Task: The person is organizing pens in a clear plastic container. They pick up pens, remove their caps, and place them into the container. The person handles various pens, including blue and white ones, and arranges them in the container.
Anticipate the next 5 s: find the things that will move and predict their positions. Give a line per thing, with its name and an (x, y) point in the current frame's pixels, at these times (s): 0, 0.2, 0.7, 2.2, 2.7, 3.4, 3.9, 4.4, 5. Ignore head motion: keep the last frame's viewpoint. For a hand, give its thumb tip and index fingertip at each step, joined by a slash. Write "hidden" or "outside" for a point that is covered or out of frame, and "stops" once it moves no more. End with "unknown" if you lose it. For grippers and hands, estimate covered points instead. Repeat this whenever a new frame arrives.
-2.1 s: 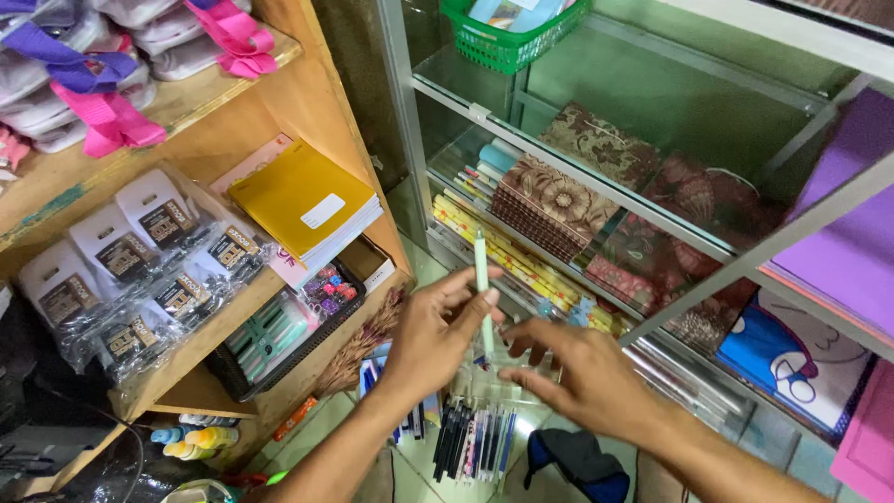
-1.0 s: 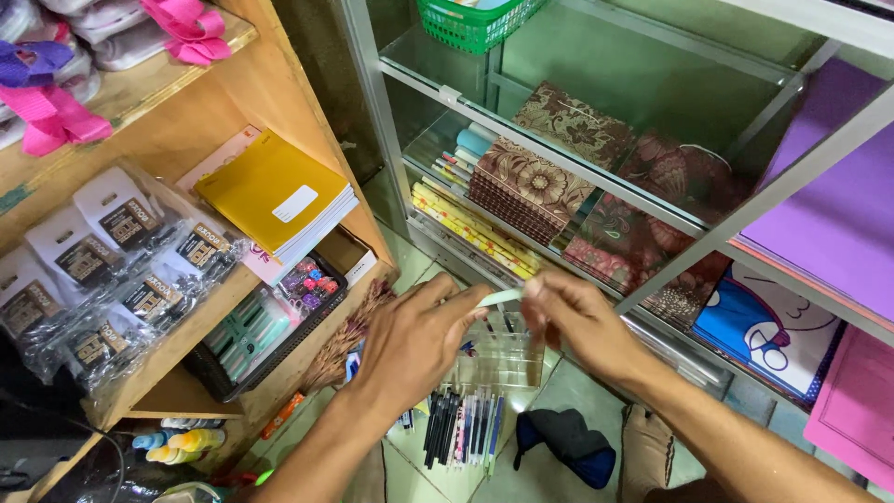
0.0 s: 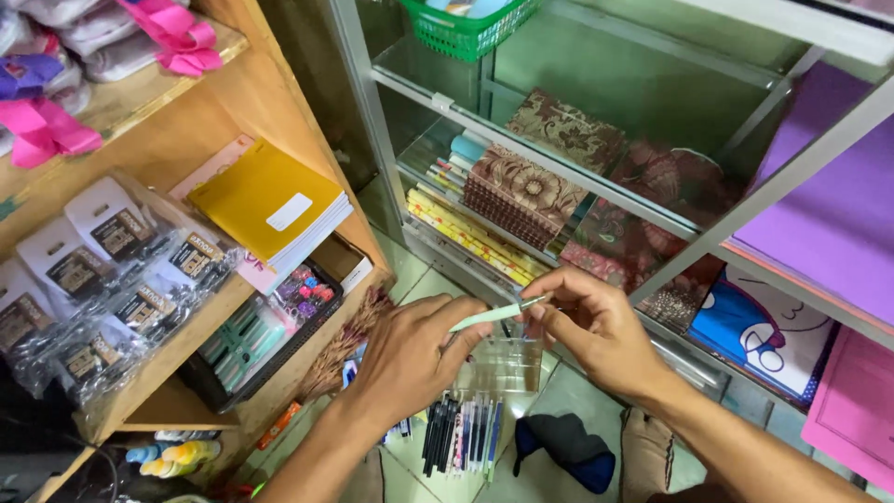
pale green pen: (483, 317) (482, 312) (489, 332) (466, 349) (471, 348) (399, 306) (420, 297) (423, 296) (469, 329)
dark ink pen refill: hidden hidden hidden hidden hidden (553, 269) (521, 281) (521, 288) (524, 322)
left hand: (487, 328)/(477, 316) (481, 321)/(480, 309) (499, 335)/(470, 364) (498, 346)/(448, 379) (474, 346)/(458, 359) (407, 308)/(404, 307) (423, 307)/(428, 286) (423, 306)/(432, 276) (465, 341)/(475, 315)
right hand: (535, 311)/(525, 298) (538, 312)/(525, 296) (534, 322)/(523, 298) (507, 339)/(513, 360) (518, 349)/(527, 359) (604, 277)/(592, 295) (587, 294)/(582, 311) (581, 303)/(580, 318) (553, 326)/(554, 332)

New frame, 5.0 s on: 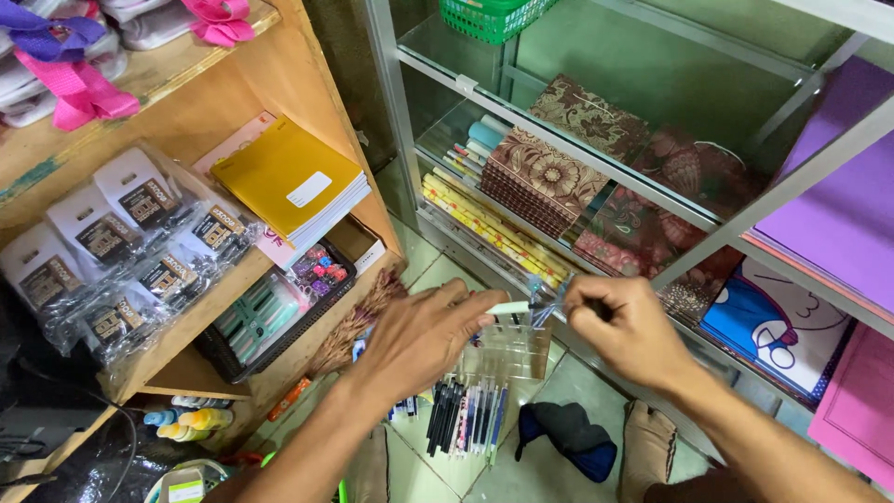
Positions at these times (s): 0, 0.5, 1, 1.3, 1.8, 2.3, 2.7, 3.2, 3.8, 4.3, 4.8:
pale green pen: (492, 310) (490, 308) (487, 304) (488, 305) (493, 308) (500, 311) (503, 318) (501, 314) (513, 279) (538, 311) (536, 325)
left hand: (488, 322)/(498, 297) (487, 317)/(499, 294) (483, 312)/(496, 290) (483, 313)/(496, 290) (486, 317)/(495, 295) (494, 320)/(499, 296) (496, 328)/(499, 304) (493, 326)/(498, 302) (476, 308)/(484, 279) (526, 384)/(516, 320) (523, 396)/(510, 326)
right hand: (575, 312)/(575, 319) (557, 333)/(540, 306) (552, 301)/(549, 300) (544, 310)/(537, 292) (536, 318)/(536, 301) (535, 308)/(531, 305) (539, 314)/(535, 310) (539, 312)/(551, 335) (575, 269)/(561, 269) (558, 275)/(551, 296) (549, 289)/(548, 311)

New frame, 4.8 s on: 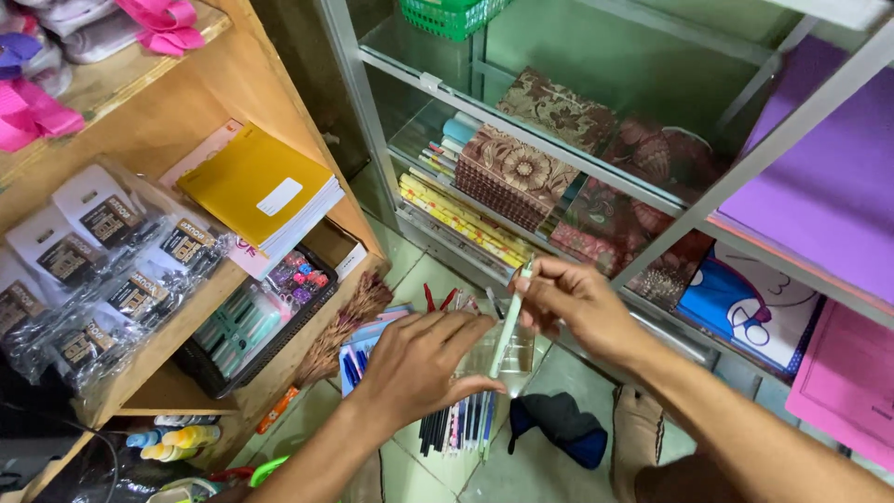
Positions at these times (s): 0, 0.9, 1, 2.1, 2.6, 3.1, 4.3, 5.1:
pale green pen: (511, 319) (509, 314) (509, 309) (468, 298) (461, 292) (449, 280) hidden hidden
left hand: (501, 390)/(485, 321) (498, 377)/(480, 333) (497, 390)/(475, 337) (455, 291)/(441, 258) (464, 295)/(437, 242) (456, 295)/(459, 280) (418, 387)/(415, 374) (416, 390)/(411, 378)
right hand: (522, 281)/(523, 303) (526, 283)/(516, 294) (527, 280)/(519, 287) (498, 328)/(472, 333) (492, 332)/(472, 317) (482, 332)/(481, 300) (516, 332)/(522, 329) (508, 384)/(511, 380)

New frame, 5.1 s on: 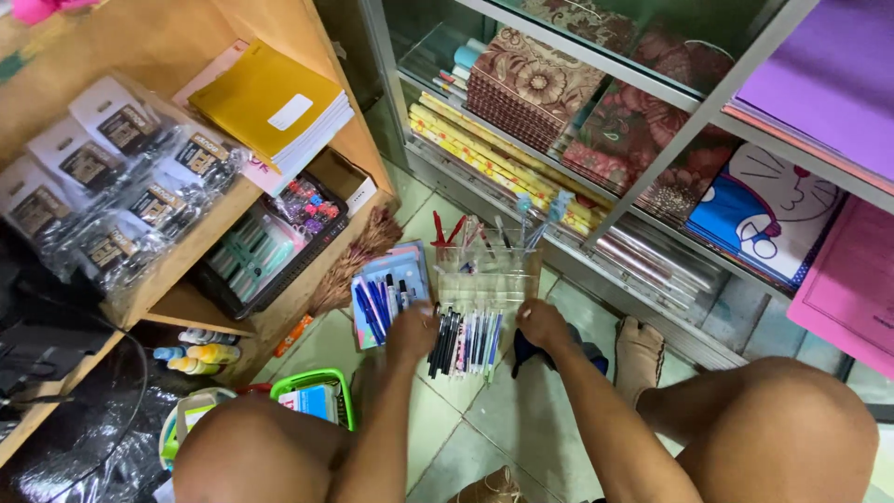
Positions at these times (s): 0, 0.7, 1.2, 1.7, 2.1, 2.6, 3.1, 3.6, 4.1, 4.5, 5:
blue and white pen: hidden (500, 329) (484, 302) (523, 215) (513, 240) (530, 259) (527, 262) (511, 257) (507, 258) (506, 263) (512, 257)
left hand: (431, 316)/(426, 306) (467, 357)/(465, 355) (471, 304)/(455, 297) (482, 267)/(472, 241) (488, 281)/(481, 269) (550, 322)/(518, 299) (537, 328)/(533, 265) (525, 325)/(521, 271) (511, 331)/(515, 273) (514, 331)/(514, 280) (509, 326)/(516, 275)
right hand: (519, 317)/(522, 314) (496, 337)/(503, 341) (496, 320)/(498, 317) (541, 231)/(541, 209) (525, 231)/(524, 227) (517, 224)/(521, 249) (511, 235)/(529, 253) (500, 246)/(521, 260) (499, 247)/(517, 265) (495, 254)/(521, 272) (506, 246)/(519, 261)

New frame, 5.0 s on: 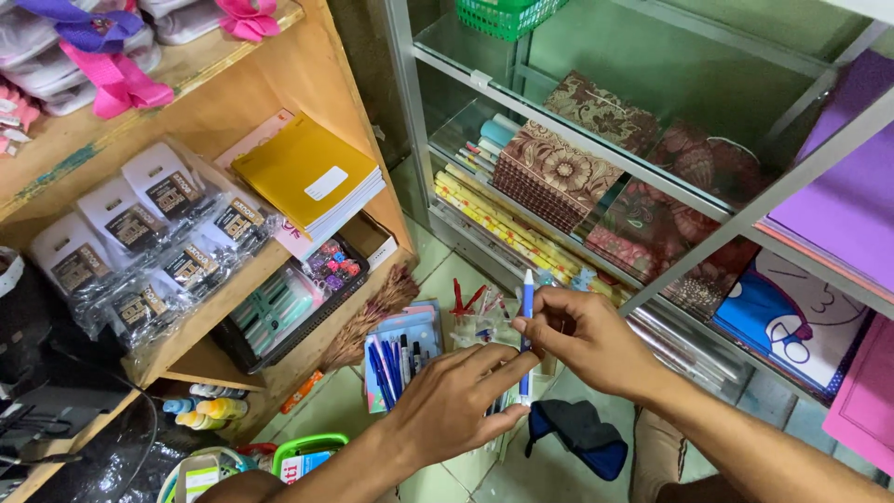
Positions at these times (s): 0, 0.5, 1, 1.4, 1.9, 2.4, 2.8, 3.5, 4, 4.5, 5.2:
blue and white pen: (527, 337) (528, 312) (471, 313) (480, 316) (479, 327) (472, 313) (468, 305) (544, 321) (547, 325) (550, 319) (494, 306)
left hand: (522, 413)/(531, 360) (480, 384)/(525, 335) (457, 314)/(458, 297) (464, 315)/(469, 298) (462, 310)/(468, 291) (457, 297)/(445, 272) (436, 285)/(416, 261) (529, 394)/(526, 345) (533, 398)/(527, 346) (515, 382)/(528, 330) (459, 333)/(492, 290)
right hand: (520, 324)/(533, 340) (564, 287)/(562, 274) (522, 335)/(520, 347) (508, 355)/(512, 366) (486, 378)/(505, 382) (497, 355)/(507, 384) (503, 349)/(499, 350) (556, 292)/(548, 300) (555, 298)/(554, 312) (570, 292)/(563, 305) (542, 300)/(538, 329)

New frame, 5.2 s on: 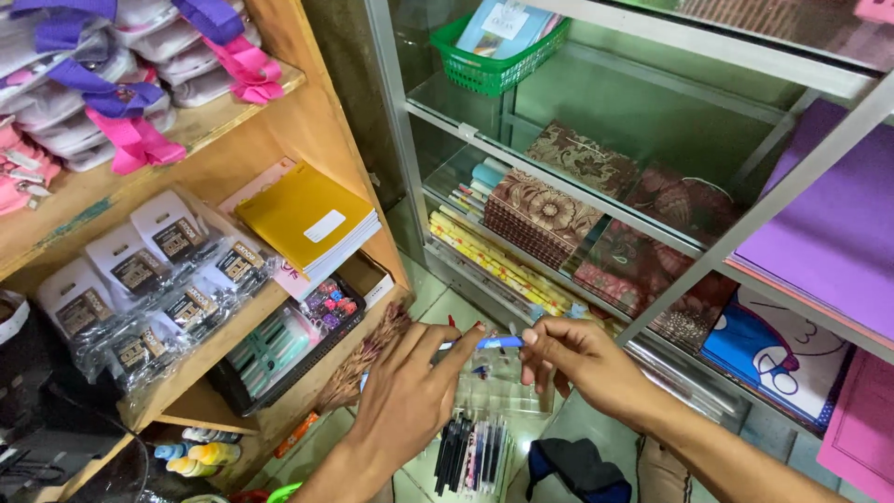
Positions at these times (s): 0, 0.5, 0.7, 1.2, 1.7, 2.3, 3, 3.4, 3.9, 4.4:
blue and white pen: (483, 344) (474, 372) (475, 379) (474, 379) (472, 375) (447, 382) (461, 376) (453, 376) (412, 340) (415, 337)
white pen refill: hidden hidden hidden hidden hidden hidden hidden (503, 363) (522, 315) (512, 317)
left hand: (450, 371)/(479, 329) (489, 380)/(478, 362) (490, 383)/(475, 384) (488, 387)/(470, 383) (485, 380)/(467, 381) (487, 373)/(454, 399) (477, 364)/(461, 389) (474, 362)/(455, 391) (427, 332)/(413, 346) (432, 335)/(424, 334)
right hand: (529, 336)/(527, 365) (510, 366)/(517, 385) (513, 373)/(521, 376) (509, 373)/(525, 382) (508, 372)/(514, 374) (525, 364)/(521, 355) (505, 379)/(507, 369) (526, 370)/(527, 373) (586, 320)/(577, 323) (576, 319)/(569, 322)

